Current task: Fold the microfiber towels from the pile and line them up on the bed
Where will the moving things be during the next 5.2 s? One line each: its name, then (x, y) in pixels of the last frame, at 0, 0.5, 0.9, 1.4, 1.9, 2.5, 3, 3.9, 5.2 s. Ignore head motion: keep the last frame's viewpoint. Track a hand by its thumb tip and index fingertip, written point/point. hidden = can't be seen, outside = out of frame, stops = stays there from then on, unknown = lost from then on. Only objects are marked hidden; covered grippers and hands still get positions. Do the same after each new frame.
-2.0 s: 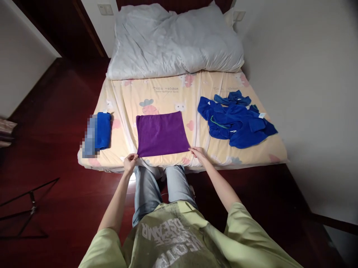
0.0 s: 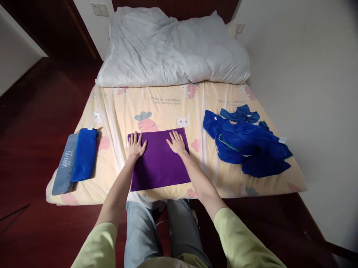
left hand: (147, 141)/(141, 133) (156, 154)/(155, 143) (144, 173)/(142, 161) (139, 193)/(144, 181) (133, 196)/(140, 185) (132, 192)/(136, 187) (132, 189)/(135, 187) (132, 181)/(132, 179) (139, 189)/(138, 179)
right hand: (168, 140)/(170, 133) (161, 151)/(162, 141) (181, 162)/(182, 152) (190, 185)/(183, 176) (196, 185)/(185, 180) (199, 187)/(191, 178) (198, 182)/(193, 177) (196, 175)/(195, 177) (193, 182)/(192, 173)

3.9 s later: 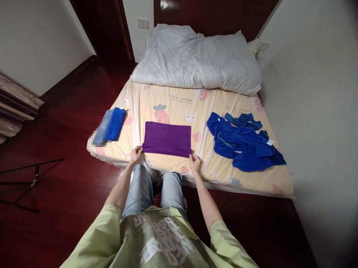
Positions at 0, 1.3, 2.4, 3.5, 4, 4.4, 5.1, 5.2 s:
purple microfiber towel: (167, 139) (167, 140) (167, 147) stops
left hand: (143, 148)/(143, 148) (147, 154)/(148, 147) (144, 160)/(152, 153) (142, 151)/(142, 152) (142, 151)/(141, 151) (142, 151)/(141, 151) (147, 158)/(153, 149) (146, 157)/(153, 149)
right hand: (190, 154)/(190, 158) (187, 159)/(188, 153) (186, 166)/(180, 157) (190, 156)/(189, 160) (190, 156)/(190, 156) (189, 156)/(190, 156) (185, 162)/(182, 154) (186, 160)/(181, 153)

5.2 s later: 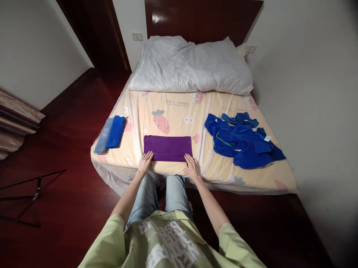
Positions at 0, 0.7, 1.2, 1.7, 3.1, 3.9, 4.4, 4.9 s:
purple microfiber towel: (168, 148) (167, 151) (168, 152) (167, 151) (168, 147) (169, 146) (169, 147) (160, 127)
left hand: (148, 161)/(155, 153) (146, 158)/(147, 155) (146, 153)/(145, 151) (152, 159)/(154, 152) (148, 141)/(147, 139) (152, 147)/(156, 140) (151, 147)/(155, 141) (145, 144)/(142, 136)
right hand: (187, 162)/(183, 155) (189, 161)/(188, 158) (189, 155)/(188, 155) (185, 158)/(185, 150) (185, 144)/(188, 140) (183, 147)/(183, 141) (182, 143)/(182, 145) (158, 120)/(161, 119)

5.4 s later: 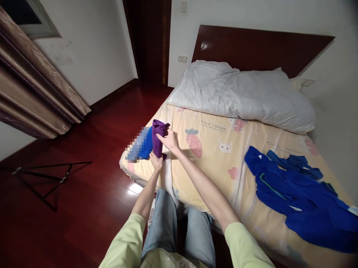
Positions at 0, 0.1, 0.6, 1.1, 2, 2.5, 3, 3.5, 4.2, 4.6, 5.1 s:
purple microfiber towel: (158, 138) (159, 137) (157, 135) (158, 136) (166, 135) stops
blue microfiber towel: (319, 222) (319, 222) (319, 222) (319, 222) (319, 222) (323, 217) (333, 213) outside (243, 202) (228, 194) (219, 199)
left hand: (161, 155)/(156, 150) (161, 154)/(156, 149) (159, 155)/(155, 150) (160, 155)/(155, 150) (175, 203)/(176, 204) (177, 198)/(179, 199) (178, 199)/(179, 199) (199, 208)/(199, 205) (302, 211)/(289, 187) (256, 193)/(255, 184) (250, 202)/(251, 193)
right hand: (157, 133)/(159, 130) (158, 132)/(159, 128) (156, 129)/(156, 124) (155, 129)/(157, 121) (221, 195)/(221, 195) (336, 213)/(357, 219) outside unknown

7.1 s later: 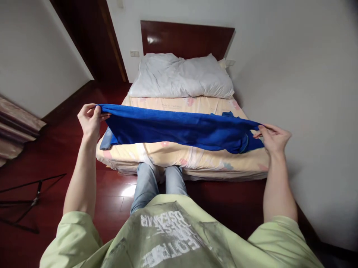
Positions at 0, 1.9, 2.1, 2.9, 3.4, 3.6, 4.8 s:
blue microfiber towel: (179, 128) (169, 148) (171, 143) (169, 147) (171, 146) (171, 144) (171, 141)
right hand: (260, 126)/(259, 125) (212, 129)/(211, 131) (211, 129)/(210, 131) (210, 128)/(209, 128) (203, 134)/(205, 134) (205, 132)/(207, 133) (191, 133)/(195, 129)

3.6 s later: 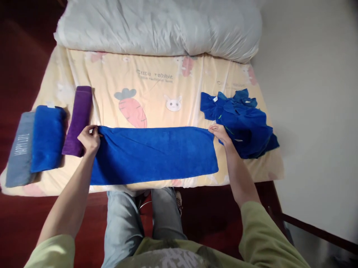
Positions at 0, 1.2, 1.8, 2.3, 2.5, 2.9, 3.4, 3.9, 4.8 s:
left hand: (97, 127)/(97, 126) (130, 140)/(122, 128) (125, 159)/(118, 146) (113, 161)/(104, 149) (112, 161)/(103, 150) (111, 162)/(103, 150) (111, 163)/(104, 152) (109, 164)/(101, 153) (130, 226)/(130, 210)
right hand: (206, 129)/(210, 129) (188, 135)/(193, 126) (177, 149)/(181, 138) (213, 151)/(215, 143) (217, 157)/(218, 149) (220, 165)/(219, 162) (195, 155)/(198, 146) (210, 157)/(215, 150) (164, 193)/(162, 190)

